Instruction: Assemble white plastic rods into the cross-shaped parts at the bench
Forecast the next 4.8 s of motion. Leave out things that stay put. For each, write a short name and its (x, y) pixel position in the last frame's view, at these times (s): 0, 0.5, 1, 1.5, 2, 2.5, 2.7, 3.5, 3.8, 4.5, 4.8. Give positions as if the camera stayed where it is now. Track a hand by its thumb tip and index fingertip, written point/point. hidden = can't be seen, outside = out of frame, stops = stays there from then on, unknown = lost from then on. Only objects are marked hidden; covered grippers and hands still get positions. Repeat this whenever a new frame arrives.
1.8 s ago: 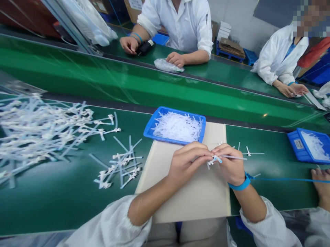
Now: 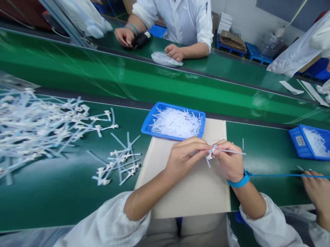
white cross connector with rods: (214, 149) (223, 146) (265, 151) stops
white cross connector with rods: (209, 158) (221, 155) (266, 165) (221, 159) (212, 145) (212, 146) (210, 144) (212, 143) (212, 144) (210, 145) (208, 143)
left hand: (209, 150)/(213, 153) (213, 149)/(214, 144) (216, 157)/(217, 154) (213, 150)/(214, 146) (205, 145)/(213, 139) (211, 147)/(210, 146) (210, 143)/(206, 143) (208, 144)/(209, 145) (208, 145)/(210, 146) (207, 147)/(209, 148) (207, 145)/(207, 146)
right hand: (211, 153)/(214, 151) (228, 148)/(226, 146) (272, 163)/(281, 153) (223, 155)/(220, 144) (216, 142)/(215, 132) (217, 144)/(228, 120) (218, 146)/(235, 117) (214, 146)/(213, 142) (213, 146)/(213, 143) (209, 145)/(210, 144) (209, 145)/(210, 144)

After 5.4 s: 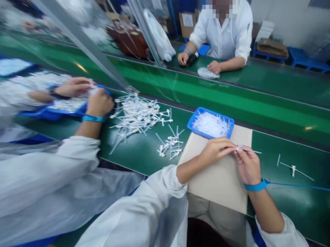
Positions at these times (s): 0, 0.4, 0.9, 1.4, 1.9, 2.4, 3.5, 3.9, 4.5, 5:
white cross connector with rods: (239, 148) (277, 182) stops
white cross connector with rods: hidden hidden hidden (172, 138) (154, 135) (223, 172) (231, 178) (224, 179) (219, 179) (219, 180)
thin white plastic rod: hidden hidden hidden hidden hidden hidden (209, 130) (215, 170) (215, 178) (215, 180)
left hand: (235, 150)/(239, 150) (178, 164)/(184, 155) (163, 152)/(166, 145) (176, 140)/(180, 138) (162, 136)/(165, 131) (227, 178)/(221, 170) (209, 134)/(211, 133) (213, 172)/(214, 171) (216, 178)/(217, 180) (215, 181)/(218, 182)
right hand: (237, 149)/(238, 148) (278, 183)/(278, 180) (264, 182)/(275, 170) (216, 173)/(217, 166) (218, 176)/(214, 169) (230, 174)/(220, 167) (230, 176)/(227, 172) (224, 180)/(223, 175) (219, 181)/(219, 180) (218, 181)/(218, 179)

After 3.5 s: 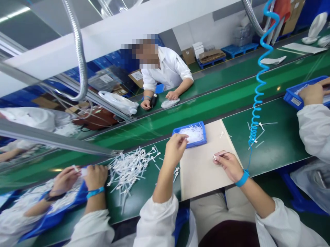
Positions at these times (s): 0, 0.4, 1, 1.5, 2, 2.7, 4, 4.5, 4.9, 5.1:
white cross connector with rods: (214, 158) (213, 162) (215, 165) (216, 166) (216, 162) (217, 164) (253, 137) stops
white cross connector with rods: hidden hidden hidden hidden hidden hidden (178, 172) (178, 180) (198, 175) (209, 162)
thin white plastic rod: (186, 138) (207, 162) (209, 167) (208, 168) (208, 166) (208, 167) hidden hidden hidden hidden
left hand: (187, 140)/(189, 139) (205, 164)/(208, 163) (209, 166)/(212, 167) (207, 168)/(212, 168) (209, 166)/(211, 165) (208, 166)/(212, 167) (176, 177)/(178, 175) (174, 184)/(178, 183) (187, 176)/(189, 172) (187, 155)/(189, 151)
right hand: (215, 157)/(215, 157) (212, 163)/(213, 161) (210, 166)/(212, 166) (211, 167)/(211, 166) (211, 165)/(213, 164) (211, 167)/(214, 165) (195, 174)/(192, 169) (177, 179)/(174, 176) (199, 172)/(197, 172) (210, 161)/(208, 160)

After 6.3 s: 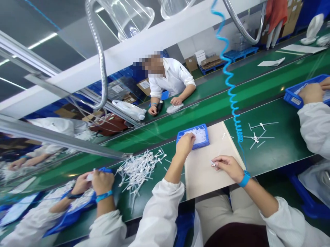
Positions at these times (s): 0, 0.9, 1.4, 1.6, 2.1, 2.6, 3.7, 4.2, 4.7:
white cross connector with rods: (214, 165) (215, 161) (215, 162) (217, 162) (222, 162) (218, 157) (216, 162) stops
thin white plastic rod: hidden (188, 143) (212, 165) (213, 165) (215, 165) (214, 163) stops
left hand: (194, 139)/(196, 138) (190, 144)/(191, 143) (215, 166)/(217, 167) (215, 167)/(218, 167) (218, 168)/(218, 166) (213, 165)/(216, 165) stops
right hand: (214, 164)/(212, 162) (215, 161)/(213, 159) (215, 161)/(214, 162) (214, 164)/(213, 160) (213, 163)/(214, 166) (219, 157)/(216, 153) (216, 163)/(215, 160) stops

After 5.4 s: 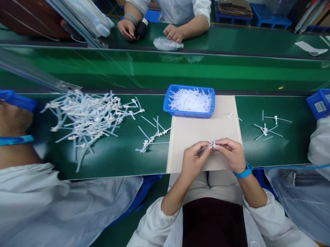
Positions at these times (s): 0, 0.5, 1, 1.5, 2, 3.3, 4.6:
white cross connector with rods: (213, 145) (213, 144) (212, 146) (213, 146) (212, 145) (255, 125) (250, 124)
right hand: (214, 147)/(214, 144) (215, 145)/(214, 141) (213, 147)/(212, 143) (214, 145)/(212, 140) (215, 146)/(212, 143) (269, 133)/(261, 126) (219, 145)/(220, 143)

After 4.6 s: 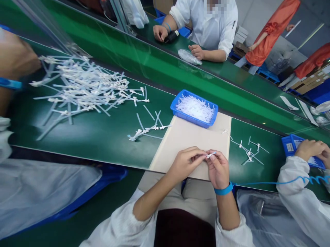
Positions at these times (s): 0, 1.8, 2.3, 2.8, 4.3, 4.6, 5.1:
white cross connector with rods: (209, 156) (203, 154) (207, 157) (205, 157) (267, 154) (266, 168) (266, 168)
white cross connector with rods: hidden hidden hidden hidden (130, 131) (141, 131) (206, 126)
left hand: (205, 156)/(208, 157) (201, 153)/(202, 154) (203, 158)/(205, 160) (203, 157)/(205, 161) (127, 135)/(127, 133) (140, 132)/(138, 127) (207, 126)/(204, 124)

